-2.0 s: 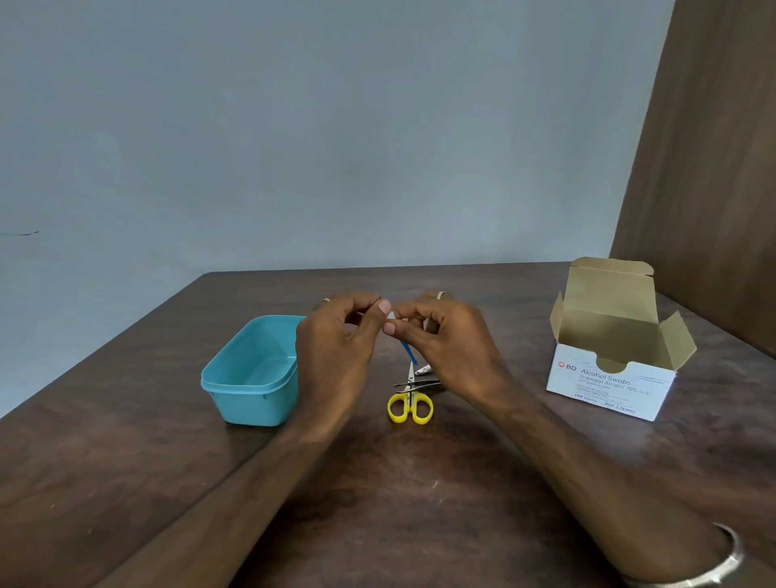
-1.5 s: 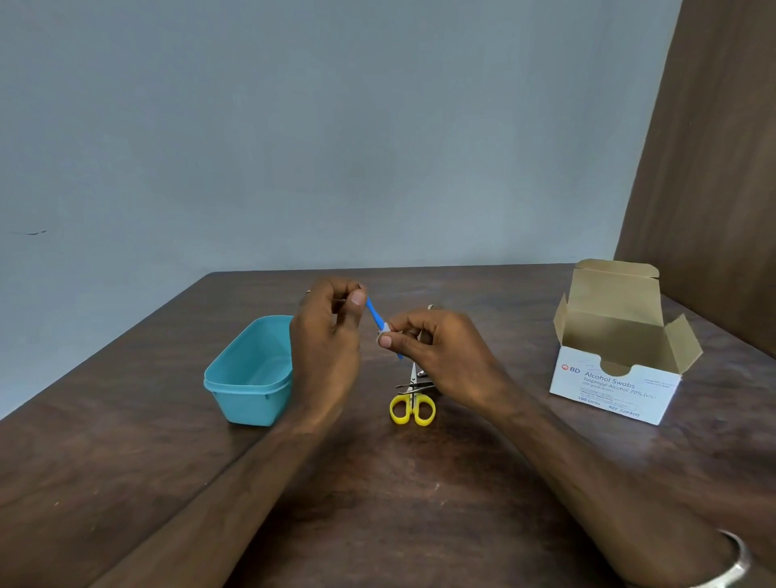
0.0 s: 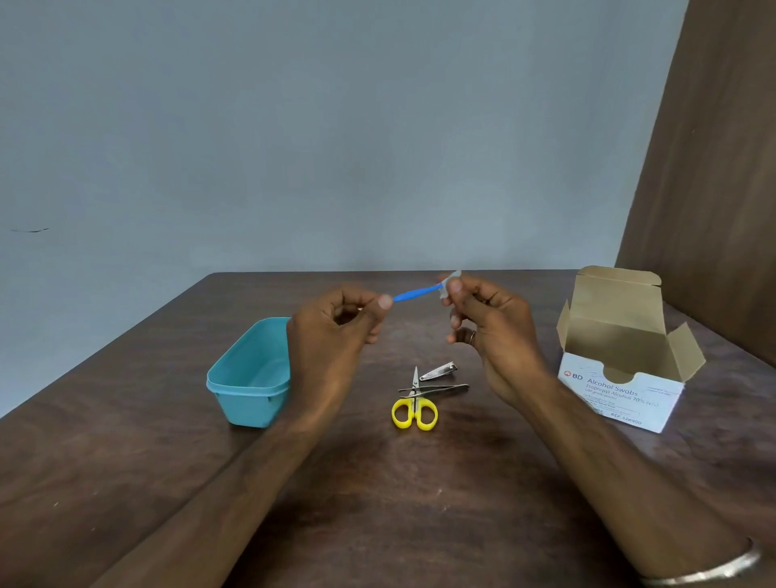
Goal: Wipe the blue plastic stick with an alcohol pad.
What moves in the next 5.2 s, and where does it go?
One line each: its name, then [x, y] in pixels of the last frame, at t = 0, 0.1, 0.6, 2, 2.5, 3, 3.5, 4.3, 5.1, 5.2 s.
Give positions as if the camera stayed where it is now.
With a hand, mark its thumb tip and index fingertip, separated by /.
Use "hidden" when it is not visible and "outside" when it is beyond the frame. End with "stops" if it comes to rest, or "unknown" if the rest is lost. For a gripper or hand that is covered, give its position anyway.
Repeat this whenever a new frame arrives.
blue plastic stick: [416, 293] [423, 299] [427, 295] [431, 297] [419, 286] [391, 321] [375, 305] [398, 315] [376, 305] [358, 308]
white alcohol pad: [450, 282] [453, 281] [423, 298] [431, 293] [407, 311] [391, 338] [393, 339] [434, 314] [446, 304] [441, 309]
left hand: [385, 297]/[379, 303] [394, 308]/[391, 318] [398, 322]/[405, 342] [414, 329]/[407, 326] [407, 326]/[413, 334] [390, 301]/[395, 302] [371, 286]/[370, 285] [386, 308]/[385, 295] [365, 312]/[363, 304] [354, 305]/[353, 296]
right hand: [450, 283]/[438, 285] [453, 281]/[440, 281] [427, 300]/[413, 296] [430, 292]/[420, 290] [410, 310]/[403, 310] [388, 339]/[381, 344] [389, 339]/[384, 345] [430, 315]/[430, 317] [445, 306]/[438, 293] [440, 308]/[439, 304]

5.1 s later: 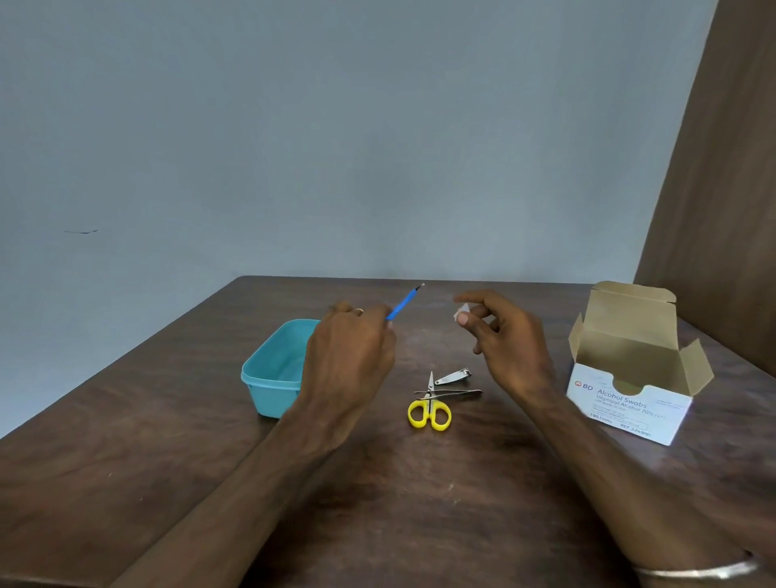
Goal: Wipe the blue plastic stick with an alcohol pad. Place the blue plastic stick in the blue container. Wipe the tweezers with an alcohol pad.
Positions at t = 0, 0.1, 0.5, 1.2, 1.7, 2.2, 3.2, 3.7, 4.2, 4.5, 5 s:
blue plastic stick: [396, 310] [380, 313] [322, 326] hidden hidden hidden hidden hidden hidden hidden hidden
white alcohol pad: [462, 313] [457, 317] [452, 326] [463, 320] [448, 340] [434, 358] [447, 338] [458, 313] [461, 300] [452, 304] [449, 312]
metal tweezers: [450, 393] [450, 393] [450, 393] [450, 393] [450, 393] [445, 389] [454, 359] [444, 321] [432, 326] stops
left hand: [386, 317]/[385, 309] [376, 310]/[376, 302] [314, 332]/[317, 336] [308, 357]/[304, 358] [302, 358]/[298, 364] [342, 303]/[337, 308] [409, 354]/[428, 323] [437, 353]/[440, 326] [420, 348]/[430, 340] [422, 351]/[428, 335] [426, 352]/[435, 303]
right hand: [461, 315]/[455, 302] [456, 316]/[456, 312] [451, 314]/[457, 325] [459, 318]/[465, 315] [443, 336]/[449, 339] [428, 353]/[435, 356] [442, 333]/[446, 332] [454, 311]/[452, 312] [464, 305]/[461, 298] [456, 310]/[456, 304] [447, 315]/[445, 315]

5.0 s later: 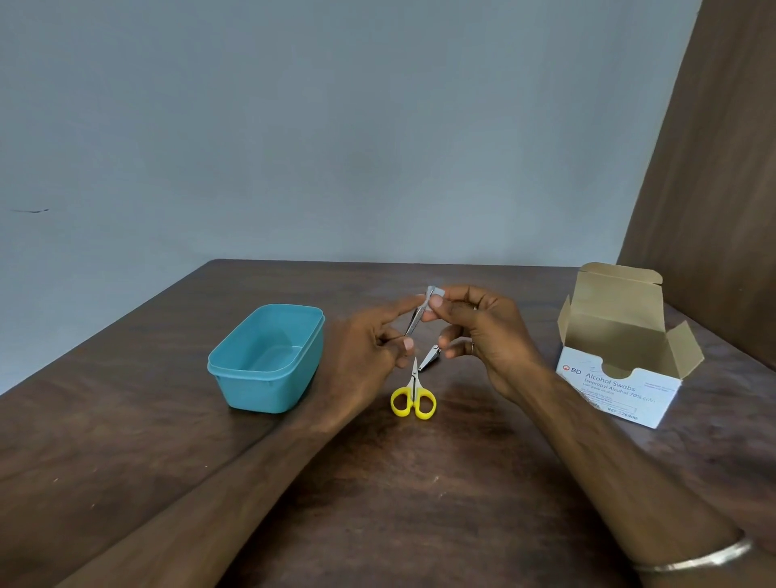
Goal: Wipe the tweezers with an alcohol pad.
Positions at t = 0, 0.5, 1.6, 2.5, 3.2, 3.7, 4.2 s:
white alcohol pad: [434, 295] [425, 294] [411, 312] [434, 291] [407, 314] [425, 296] [426, 296]
metal tweezers: [417, 316] [409, 313] [414, 301] [415, 308] stops
left hand: [410, 338]/[420, 285] [406, 331]/[422, 285] [400, 322]/[408, 322] [393, 327]/[405, 321] [389, 321]/[401, 318] stops
right hand: [433, 299]/[430, 298] [421, 299]/[421, 299] [412, 306]/[409, 317] [435, 286]/[431, 296] [407, 309]/[406, 320] [428, 289]/[424, 302] [427, 291]/[424, 304]

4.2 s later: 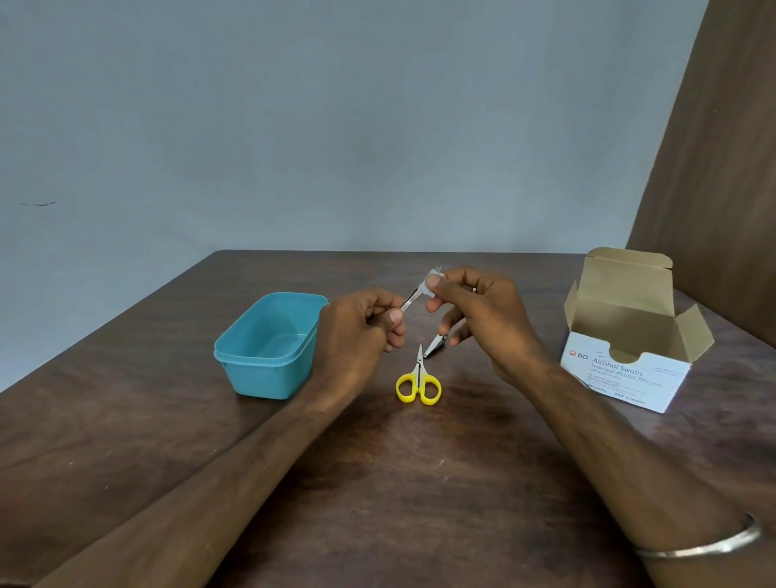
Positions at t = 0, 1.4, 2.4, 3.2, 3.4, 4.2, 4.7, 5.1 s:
white alcohol pad: [430, 282] [407, 291] [426, 295] [448, 280] [447, 280] [429, 294] [447, 280] [432, 274]
metal tweezers: [417, 293] [413, 276] [427, 282] [432, 299] [430, 299] [427, 290] [428, 298] [422, 292]
left hand: [390, 311]/[403, 306] [399, 302]/[403, 293] [421, 308]/[420, 294] [421, 320]/[426, 311] [419, 319]/[423, 311] [413, 315]/[417, 306] [413, 318]/[419, 311] [410, 311]/[414, 304]
right hand: [432, 277]/[428, 290] [411, 297]/[414, 298] [420, 301]/[432, 259] [445, 279]/[468, 250] [444, 279]/[465, 251] [420, 299]/[442, 261] [445, 278]/[466, 251] [448, 273]/[443, 266]

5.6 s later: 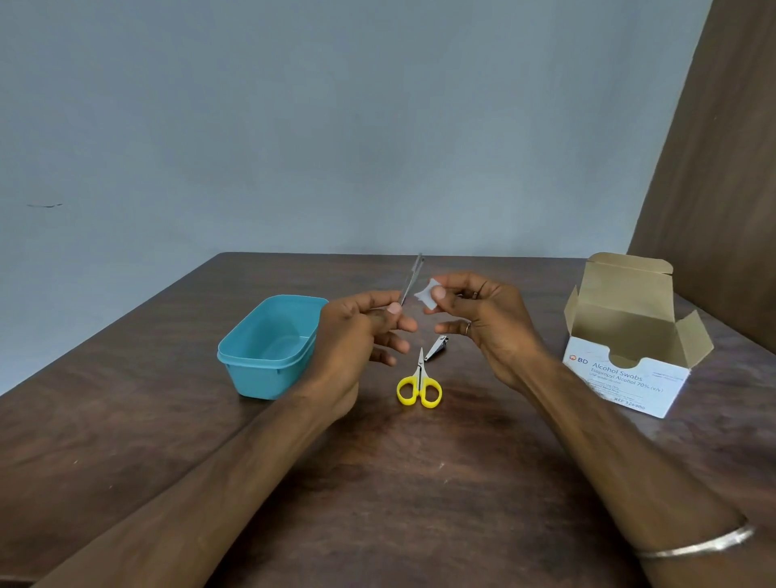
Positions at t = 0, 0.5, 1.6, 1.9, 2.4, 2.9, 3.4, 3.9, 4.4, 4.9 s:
white alcohol pad: [428, 293] [418, 310] [450, 288] [443, 294] [426, 306] [430, 304] [423, 317] [418, 328] [417, 315] [412, 312]
metal tweezers: [411, 280] [424, 290] [428, 307] [425, 307] [428, 298] [420, 306] [406, 299] [400, 309] [411, 327] [419, 332]
left hand: [396, 307]/[403, 296] [403, 318]/[419, 308] [400, 327]/[420, 312] [400, 325]/[420, 311] [397, 325]/[416, 311] [406, 298]/[422, 297] [392, 285]/[397, 277] [394, 285]/[393, 289] [395, 295]/[402, 300] [397, 302]/[408, 298]
right hand: [434, 294]/[430, 286] [412, 316]/[420, 304] [445, 288]/[459, 272] [437, 296]/[450, 271] [421, 311]/[432, 275] [428, 304]/[429, 291] [420, 318]/[415, 303] [416, 332]/[413, 327] [417, 318]/[409, 315] [409, 314]/[415, 313]

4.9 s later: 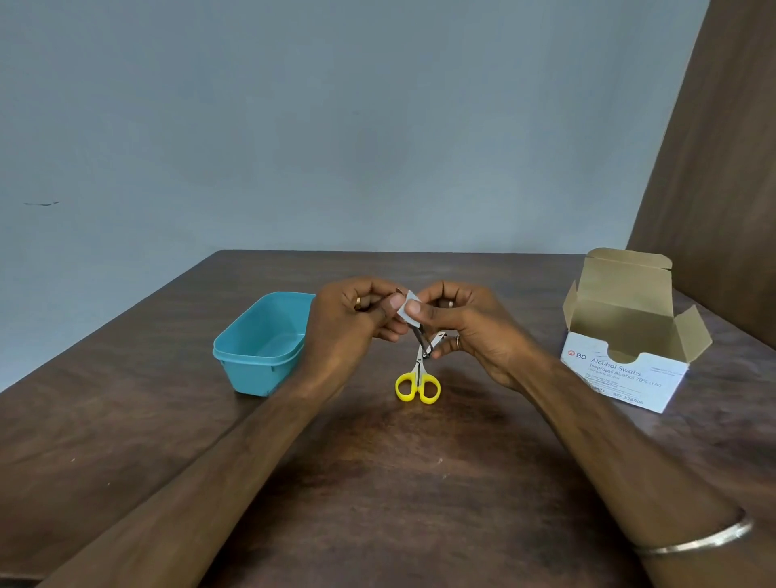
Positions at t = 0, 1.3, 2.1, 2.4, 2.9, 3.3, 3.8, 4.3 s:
white alcohol pad: [410, 308] [405, 335] [418, 308] [418, 293] [412, 289] [420, 281] [433, 284] [412, 322]
metal tweezers: [417, 329] [392, 308] [389, 287] [404, 299] [410, 317] [416, 308] [410, 293] [394, 301]
left hand: [395, 298]/[406, 294] [373, 284]/[383, 289] [387, 286]/[394, 286] [402, 298]/[412, 295] [411, 303]/[421, 301] [418, 316]/[427, 303] [400, 294]/[404, 278] [407, 301]/[405, 287]
right hand: [407, 310]/[413, 309] [403, 341]/[404, 325] [418, 308]/[420, 304] [420, 295]/[421, 288] [412, 290]/[420, 292] [422, 281]/[419, 292] [436, 282]/[432, 290] [415, 323]/[411, 322]

